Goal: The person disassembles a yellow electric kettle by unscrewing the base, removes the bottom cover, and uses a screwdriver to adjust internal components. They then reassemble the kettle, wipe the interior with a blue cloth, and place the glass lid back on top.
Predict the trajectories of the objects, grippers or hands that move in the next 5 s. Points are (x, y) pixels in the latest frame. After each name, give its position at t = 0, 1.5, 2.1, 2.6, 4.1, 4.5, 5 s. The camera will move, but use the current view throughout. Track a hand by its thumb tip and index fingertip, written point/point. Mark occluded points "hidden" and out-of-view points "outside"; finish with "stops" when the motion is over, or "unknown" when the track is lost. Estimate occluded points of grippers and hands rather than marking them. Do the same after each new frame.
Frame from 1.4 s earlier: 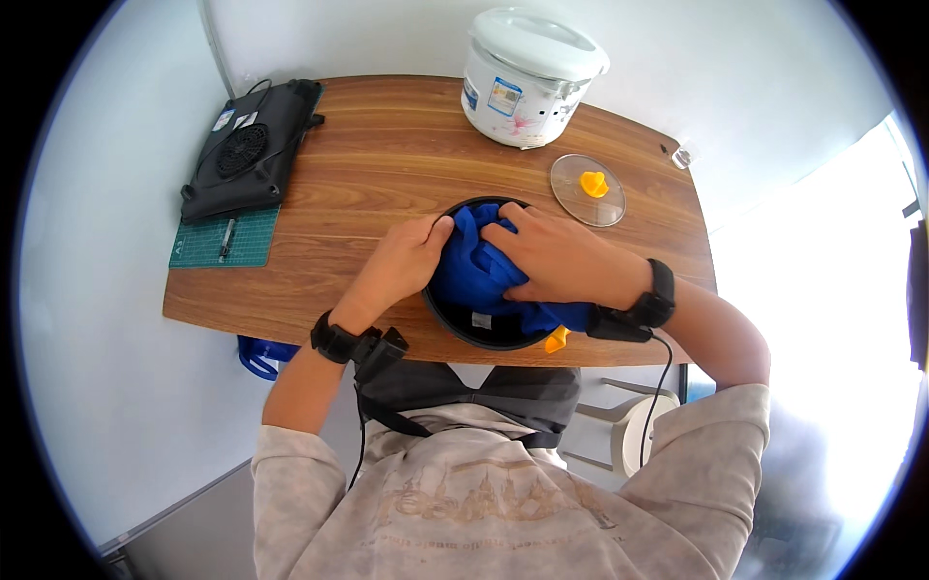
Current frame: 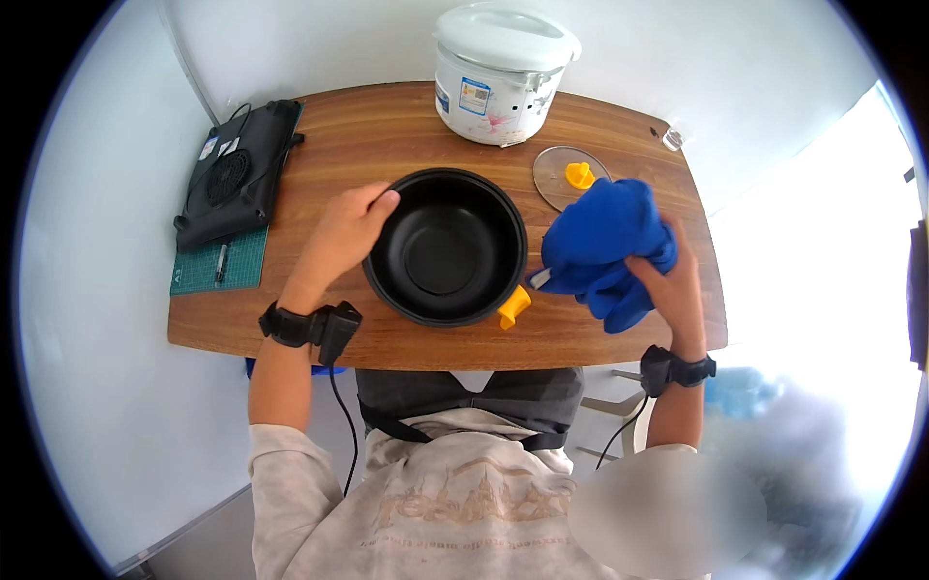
yellow electric kettle: (446, 248) (416, 191) stops
blue cloth: (607, 249) (544, 280) (544, 280) (535, 275) (528, 241) (529, 250) (560, 265)
glass lid with yellow knob: (573, 180) (578, 182) (579, 237) (474, 288) (512, 297) (491, 289) (511, 246)
left hand: (394, 193)/(391, 201) (358, 162)/(364, 171) (422, 199)/(432, 164) (403, 289)/(410, 233) (483, 314)/(499, 256) (455, 311)/(474, 244) (464, 290)/(459, 203)
right hand: (628, 255)/(645, 214) (578, 171)/(587, 165) (604, 249)/(584, 211) (532, 278)/(554, 229) (537, 274)/(539, 205) (531, 270)/(546, 182) (558, 265)/(599, 210)

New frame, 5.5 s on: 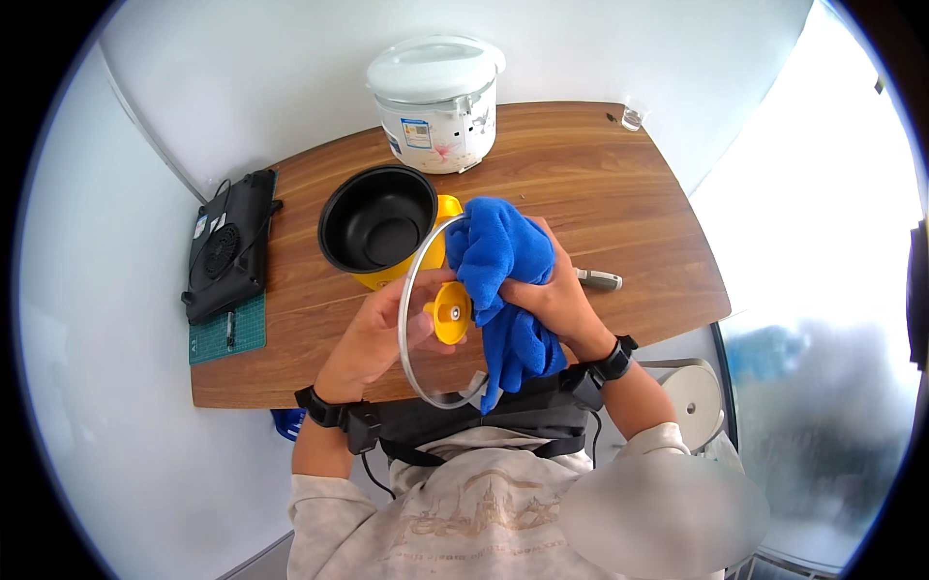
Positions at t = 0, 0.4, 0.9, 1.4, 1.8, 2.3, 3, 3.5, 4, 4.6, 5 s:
yellow electric kettle: (382, 228) (382, 228) (382, 228) (382, 228) (382, 228) (382, 228) (382, 228) (382, 228) (382, 228) (390, 233) (432, 255)
blue cloth: (505, 287) (518, 257) (514, 285) (503, 299) (501, 302) (428, 349) (244, 368) (224, 367) (213, 366) stops
glass lid with yellow knob: (454, 312) (396, 278) (377, 199) (384, 216) (385, 216) (378, 217) (378, 217) (378, 217) (378, 217) (385, 219) (430, 241)
left hand: (433, 312)/(451, 272) (379, 269)/(391, 237) (361, 194)/(362, 184) (381, 206)/(382, 199) (380, 205)/(383, 197) (419, 360)/(409, 290) (208, 391)/(198, 367) (190, 377)/(177, 364) (282, 273)/(281, 255) (342, 229)/(342, 215) (385, 211)/(392, 193)
right hand: (494, 286)/(501, 220) (514, 241)/(524, 200) (502, 278)/(516, 230) (487, 298)/(501, 244) (484, 303)/(497, 246) (427, 367)/(424, 295) (439, 335)/(418, 276) (493, 263)/(486, 230) (488, 232)/(489, 202) (455, 238)/(466, 212) (455, 330)/(474, 295)

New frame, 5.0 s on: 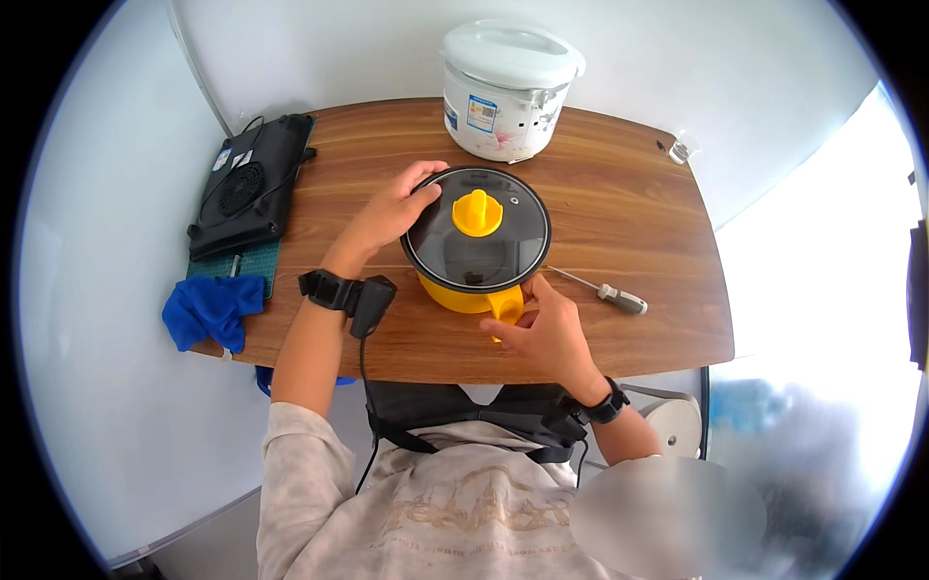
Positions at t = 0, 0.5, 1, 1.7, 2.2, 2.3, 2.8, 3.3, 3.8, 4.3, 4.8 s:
yellow electric kettle: (475, 242) (479, 248) (480, 248) (480, 248) (478, 247) (479, 248) (478, 247) (478, 247) (476, 247) (436, 201) (399, 152)
glass lid with yellow knob: (476, 228) (479, 238) (479, 238) (479, 238) (478, 236) (479, 237) (479, 237) (478, 236) (478, 238) (438, 175) (402, 125)
left hand: (435, 186)/(443, 169) (444, 193)/(457, 174) (434, 202)/(439, 181) (473, 253)/(470, 199) (466, 244)/(474, 192) (466, 244)/(473, 192) (466, 244)/(459, 205) (445, 232)/(438, 194) (424, 260)/(416, 223) (365, 206)/(369, 181) (329, 179)/(342, 133)
right hand: (484, 323)/(508, 291) (479, 337)/(504, 303) (567, 301)/(579, 289) (524, 234)/(536, 196) (518, 245)/(530, 207) (519, 245)/(529, 207) (523, 234)/(522, 205) (531, 217)/(528, 186) (527, 302)/(546, 225) (487, 233)/(488, 163) (450, 169)/(446, 118)

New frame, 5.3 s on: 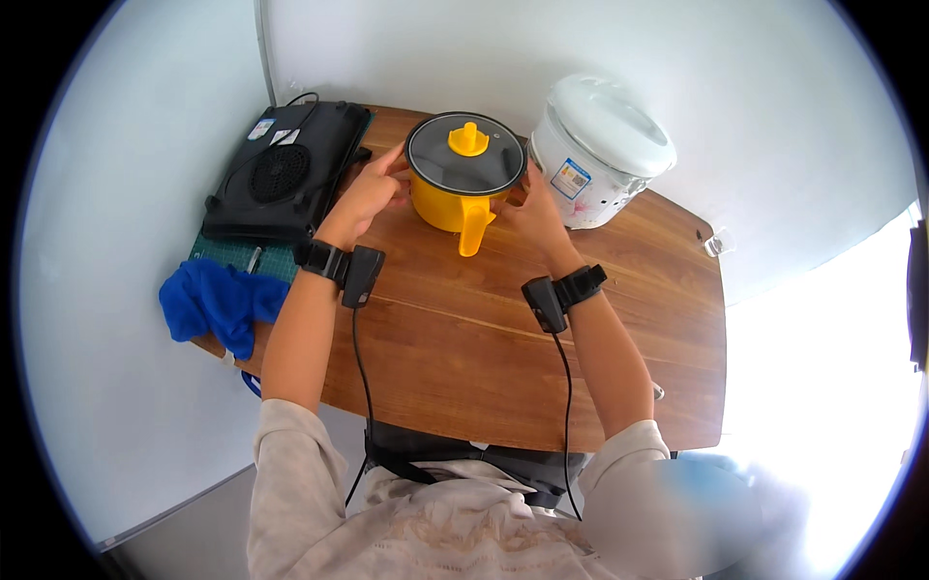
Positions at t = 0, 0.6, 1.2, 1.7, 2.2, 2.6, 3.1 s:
white rice cooker lid: (611, 125) (611, 125) (606, 123) (620, 112) (584, 257) (539, 338) (527, 354)
left hand: (401, 187)/(412, 141) (400, 147)/(396, 120) (562, 107)/(535, 97) (570, 106)/(545, 81) (469, 176)/(488, 186) (463, 319)/(464, 272) (463, 338)/(469, 292)
right hand: (485, 206)/(513, 154) (559, 204)/(558, 185) (664, 147)/(651, 160) (669, 143)/(668, 143) (659, 293)/(671, 275) (614, 374)/(613, 366) (598, 387)/(594, 377)

